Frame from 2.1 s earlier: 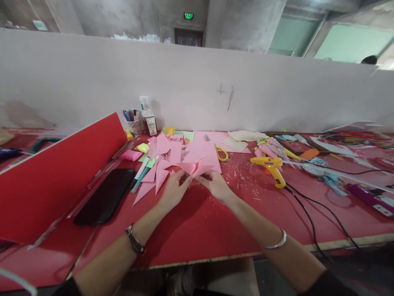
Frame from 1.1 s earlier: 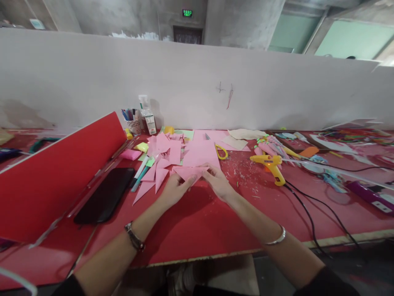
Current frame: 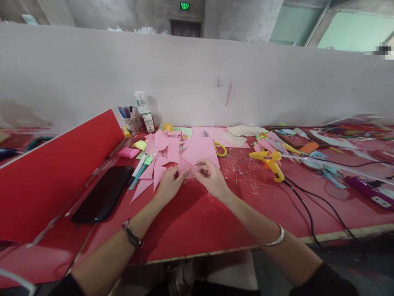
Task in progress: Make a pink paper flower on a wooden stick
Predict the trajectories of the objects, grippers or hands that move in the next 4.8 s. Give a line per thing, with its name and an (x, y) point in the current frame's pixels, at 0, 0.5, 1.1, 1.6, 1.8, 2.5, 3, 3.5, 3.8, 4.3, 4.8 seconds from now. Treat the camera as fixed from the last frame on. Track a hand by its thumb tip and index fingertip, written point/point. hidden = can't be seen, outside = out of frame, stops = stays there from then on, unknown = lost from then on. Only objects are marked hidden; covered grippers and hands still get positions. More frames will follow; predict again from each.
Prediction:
folded pink paper triangle: (188, 168) (189, 172) (194, 173) (190, 168) (191, 171) (198, 176) (198, 175) (195, 176) (191, 169) (192, 175) (194, 177)
left hand: (190, 170)/(184, 180) (194, 173)/(185, 184) (195, 172)/(188, 185) (187, 167)/(178, 187) (187, 166)/(178, 187) (194, 177)/(190, 190) (196, 179)/(188, 190) (197, 177)/(186, 186) (190, 168)/(182, 182) (189, 171)/(189, 187) (191, 178)/(192, 191)
right hand: (194, 173)/(196, 167) (191, 173)/(196, 179) (193, 171)/(199, 183) (196, 180)/(193, 161) (196, 181)/(191, 169) (195, 175)/(198, 179) (196, 174)/(197, 164) (191, 176)/(197, 182) (199, 168)/(193, 166) (192, 178)/(192, 181) (193, 175)/(200, 176)

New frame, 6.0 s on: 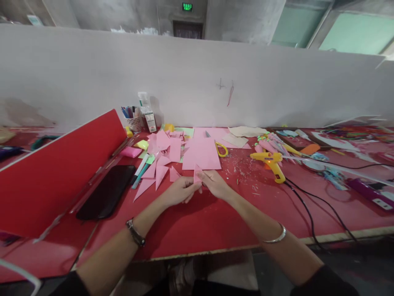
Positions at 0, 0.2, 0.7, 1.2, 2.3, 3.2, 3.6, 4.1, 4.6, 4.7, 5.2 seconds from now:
left hand: (202, 184)/(199, 194) (202, 185)/(200, 196) (205, 185)/(202, 196) (205, 187)/(203, 198) (204, 180)/(198, 192) (203, 178)/(196, 192) (202, 179)/(196, 193) (203, 182)/(198, 195) (196, 174)/(191, 187) (198, 177)/(191, 192) (196, 173)/(193, 196)
right hand: (197, 172)/(199, 191) (197, 173)/(200, 193) (197, 173)/(202, 192) (197, 173)/(203, 193) (196, 173)/(200, 190) (195, 174)/(201, 188) (194, 174)/(199, 187) (195, 172)/(199, 189) (201, 165)/(198, 182) (200, 167)/(198, 185) (201, 167)/(201, 187)

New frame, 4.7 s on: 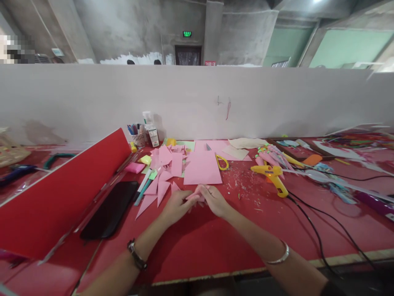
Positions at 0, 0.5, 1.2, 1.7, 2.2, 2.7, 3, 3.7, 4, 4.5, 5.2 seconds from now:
folded pink paper triangle: (196, 195) (200, 196) (196, 192) (195, 189) (195, 190) (196, 190) (197, 185) (194, 187) stops
folded pink paper triangle: (175, 187) (175, 187) (173, 191) (176, 200) (179, 208) (196, 212) (197, 217) (196, 216) (196, 216) (196, 216) (198, 220)
pink paper sheet: (203, 168) (203, 168) (203, 168) (203, 168) (203, 168) (203, 168) (203, 168) (203, 166) (205, 157) (207, 154) (207, 158)
thin wooden stick: hidden hidden hidden hidden hidden hidden hidden hidden hidden (190, 163) (201, 188)
left hand: (198, 193)/(192, 209) (195, 189)/(193, 213) (181, 180)/(185, 182) (187, 202)/(189, 186) (177, 210)/(185, 194) (193, 224)/(200, 204) (194, 220)/(197, 208) (192, 220)/(197, 208) (193, 220)/(196, 208) (191, 221)/(196, 208) (189, 220)/(194, 201)
right hand: (199, 184)/(198, 201) (200, 184)/(201, 203) (193, 191)/(202, 201) (200, 185)/(198, 175) (201, 188)/(197, 188) (202, 189)/(196, 191) (203, 187)/(199, 184) (214, 165)/(213, 149) (216, 150)/(211, 133) (216, 147)/(213, 142) (203, 170)/(204, 174)

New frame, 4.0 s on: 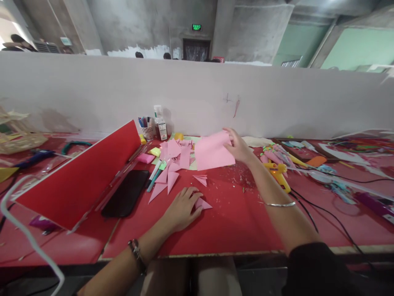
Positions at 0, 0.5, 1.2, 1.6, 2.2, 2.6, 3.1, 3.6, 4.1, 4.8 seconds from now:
folded pink paper triangle: (204, 204) (204, 204) (205, 208) (200, 200) (200, 200) (199, 200) (199, 201) (201, 197) (200, 195) (199, 189)
thin wooden stick: hidden (197, 158) (208, 180) (216, 197) (217, 199) (210, 203) (208, 201) (206, 198) (205, 198) (208, 195)
left hand: (200, 207)/(202, 198) (199, 208)/(203, 197) (197, 208)/(201, 191) (192, 189)/(196, 186) (204, 206)/(201, 201) (203, 206)/(201, 202) (204, 205)/(199, 202) (202, 203)/(201, 195) (204, 198)/(200, 206) (203, 190)/(195, 206)
right hand: (225, 145)/(221, 129) (223, 143)/(221, 138) (211, 164)/(211, 167) (221, 195)/(221, 197) (218, 199)/(213, 200) (206, 210)/(201, 203) (205, 207)/(203, 202) (204, 201)/(203, 198) (204, 199)/(203, 199) (204, 198)/(207, 195)

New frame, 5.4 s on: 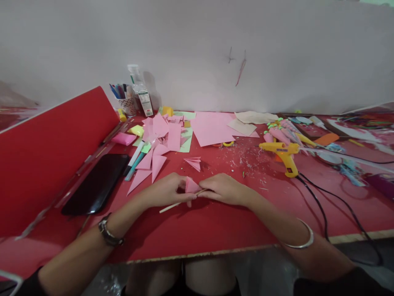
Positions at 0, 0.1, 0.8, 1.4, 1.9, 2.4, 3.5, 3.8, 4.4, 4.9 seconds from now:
folded pink paper triangle: (191, 186) (191, 188) (191, 179) (190, 181) (191, 179) (192, 181) (199, 187) (194, 187) (196, 186) (200, 186)
thin wooden stick: (190, 198) (190, 198) (202, 183) (200, 185) (199, 181) (200, 184) (203, 187) (206, 183) (206, 186) (204, 187)
left hand: (196, 197)/(192, 204) (196, 201)/(191, 203) (198, 186)/(196, 193) (198, 190)/(196, 196) (196, 183)/(188, 194) (199, 187)/(192, 198) (195, 185)/(189, 188) (199, 187)/(188, 203) (196, 186)/(186, 192) (192, 180)/(189, 187)
right hand: (197, 196)/(202, 195) (198, 197)/(202, 199) (198, 187)/(203, 184) (197, 189)/(203, 188) (199, 182)/(203, 183) (203, 186)/(205, 187) (200, 188)/(204, 201) (201, 185)/(200, 186) (199, 188)/(203, 189) (201, 186)/(209, 197)

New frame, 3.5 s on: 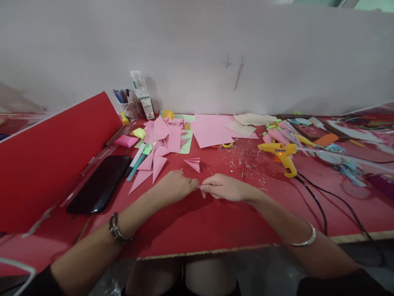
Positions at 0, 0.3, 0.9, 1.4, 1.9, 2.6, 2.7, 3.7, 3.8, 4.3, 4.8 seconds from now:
folded pink paper triangle: (194, 164) (194, 164) (194, 164) (194, 164) (194, 164) (194, 164) (194, 164) (188, 163) (186, 161) (184, 165) (192, 171)
folded pink paper triangle: (199, 187) (193, 186) (196, 186) (199, 185) (193, 183) (186, 175) (188, 176) (189, 186) stops
thin wooden stick: (202, 187) (205, 183) (206, 186) (203, 186) (201, 182) (210, 162) (212, 160) (200, 158) (202, 156) (203, 157) (205, 158)
left hand: (194, 185)/(189, 188) (198, 186)/(188, 202) (196, 186)/(186, 192) (191, 180)/(188, 187) (197, 181)/(185, 182) (182, 185)/(176, 177) (183, 185)/(176, 177) (184, 164)/(184, 162) (182, 162)/(182, 161) (182, 166)/(183, 167) (187, 172)/(191, 165)
right hand: (199, 188)/(203, 200) (200, 185)/(200, 186) (198, 188)/(202, 189) (200, 185)/(208, 197) (197, 183)/(200, 188) (212, 166)/(213, 171) (211, 165)/(211, 167) (194, 162)/(194, 165) (195, 157)/(196, 162) (193, 164)/(192, 163) (197, 167)/(196, 163)

